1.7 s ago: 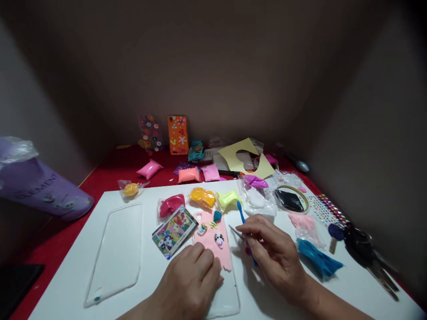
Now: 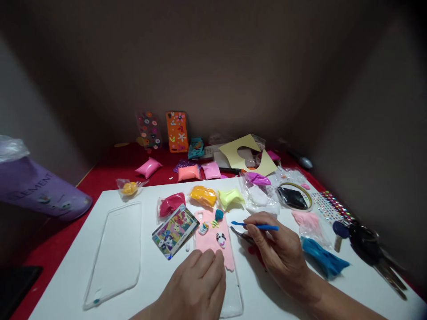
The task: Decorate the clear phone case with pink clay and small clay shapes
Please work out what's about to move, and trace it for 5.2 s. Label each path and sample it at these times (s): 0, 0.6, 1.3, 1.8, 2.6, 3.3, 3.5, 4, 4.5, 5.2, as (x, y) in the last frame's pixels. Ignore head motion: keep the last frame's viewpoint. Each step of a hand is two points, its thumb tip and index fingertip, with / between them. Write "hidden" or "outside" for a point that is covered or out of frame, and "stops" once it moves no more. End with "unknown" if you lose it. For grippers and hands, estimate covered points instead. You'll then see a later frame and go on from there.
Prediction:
blue plastic sculpting tool: (256, 226) (260, 234) (255, 240) (254, 241) (254, 242) (250, 246) (250, 246) (250, 245) (252, 247) (247, 250)
left hand: (221, 274)/(227, 271) (223, 276)/(231, 268) (224, 275)/(233, 263) (223, 275)/(232, 265) stops
right hand: (252, 229)/(246, 227) (256, 235)/(251, 239) (249, 243)/(245, 244) (250, 244)/(244, 246) (248, 245)/(243, 246) (248, 250)/(242, 250) (248, 250)/(242, 252) (247, 248)/(241, 250) (249, 249)/(242, 250) (244, 254)/(237, 256)

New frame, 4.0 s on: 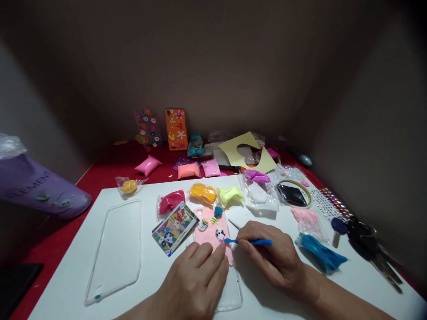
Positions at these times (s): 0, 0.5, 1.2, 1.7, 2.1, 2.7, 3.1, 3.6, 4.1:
right hand: (246, 245)/(240, 246) (248, 245)/(241, 247) (244, 251)/(236, 253) (244, 249)/(238, 253) (244, 250)/(238, 253) (244, 253)/(239, 257) stops

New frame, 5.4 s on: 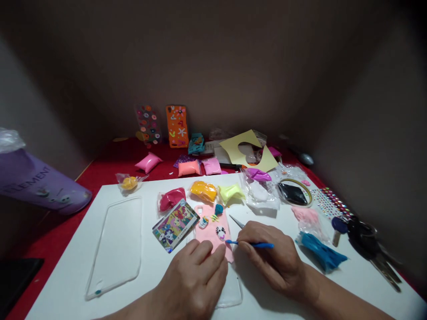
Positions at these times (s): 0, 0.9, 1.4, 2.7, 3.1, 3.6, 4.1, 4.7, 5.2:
blue plastic sculpting tool: (250, 244) (250, 243) (252, 245) (254, 208) (243, 218) (239, 217) stops
right hand: (247, 248)/(240, 250) (246, 248)/(240, 250) (248, 248)/(241, 250) (260, 212)/(248, 211) (255, 225)/(241, 218) (248, 234)/(233, 233) (243, 237)/(229, 238) (250, 229)/(238, 222) (246, 233)/(234, 228)

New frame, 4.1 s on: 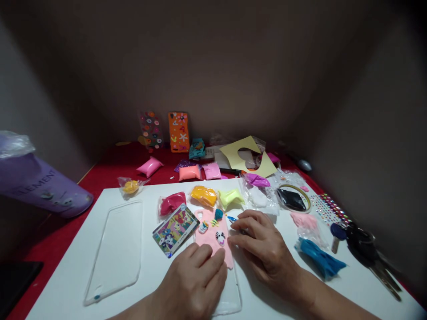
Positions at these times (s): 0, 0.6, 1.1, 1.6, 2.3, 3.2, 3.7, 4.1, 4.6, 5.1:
clear phone case with pink clay: (218, 256) (217, 258) hidden hidden (220, 289) (227, 275) (230, 264) (230, 266) (229, 288) (237, 295)
right hand: (243, 242)/(229, 243) (249, 234)/(237, 227) (246, 238)/(234, 233) (245, 238)/(234, 228) (245, 243)/(236, 234) (258, 229)/(251, 222) (253, 246)/(246, 249) (254, 243)/(251, 253) (254, 259)/(258, 271) (248, 277)/(243, 261)

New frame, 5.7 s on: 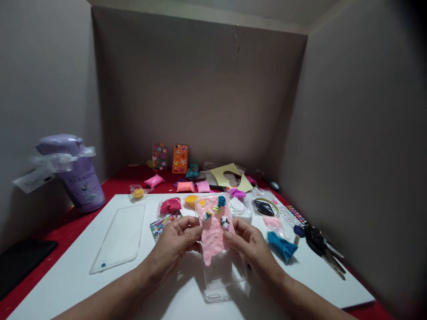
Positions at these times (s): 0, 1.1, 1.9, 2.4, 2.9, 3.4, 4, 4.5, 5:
left hand: (207, 225)/(209, 230) (207, 228)/(210, 234) (210, 232)/(211, 236) (210, 230)/(212, 233) (209, 231)/(211, 235) (209, 230)/(211, 235) (209, 231)/(211, 236) (209, 233)/(211, 237) (207, 226)/(211, 231)
right hand: (224, 231)/(227, 236) (227, 229)/(223, 232) (228, 232)/(229, 240) (226, 232)/(225, 237) (227, 231)/(225, 235) (226, 235)/(225, 235) (225, 233)/(219, 230) (225, 231)/(218, 227) (225, 229)/(224, 237)

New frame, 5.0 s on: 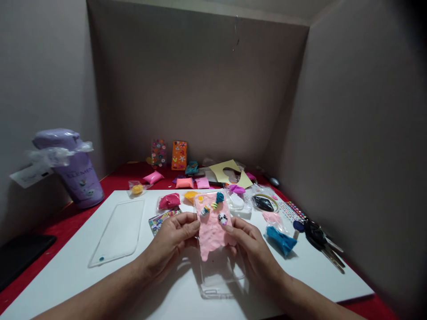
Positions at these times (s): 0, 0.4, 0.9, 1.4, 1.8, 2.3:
clear phone case with pink clay: (216, 236) (216, 237) (215, 237) (191, 202) (203, 249) (203, 262)
left hand: (204, 220)/(209, 225) (205, 220)/(208, 227) (205, 218)/(209, 223) (183, 194)/(184, 193) (200, 226)/(196, 228) (199, 232)/(193, 237)
right hand: (224, 223)/(222, 231) (223, 224)/(229, 237) (224, 224)/(229, 239) (234, 212)/(230, 218) (239, 209)/(234, 216) (239, 209)/(234, 215)

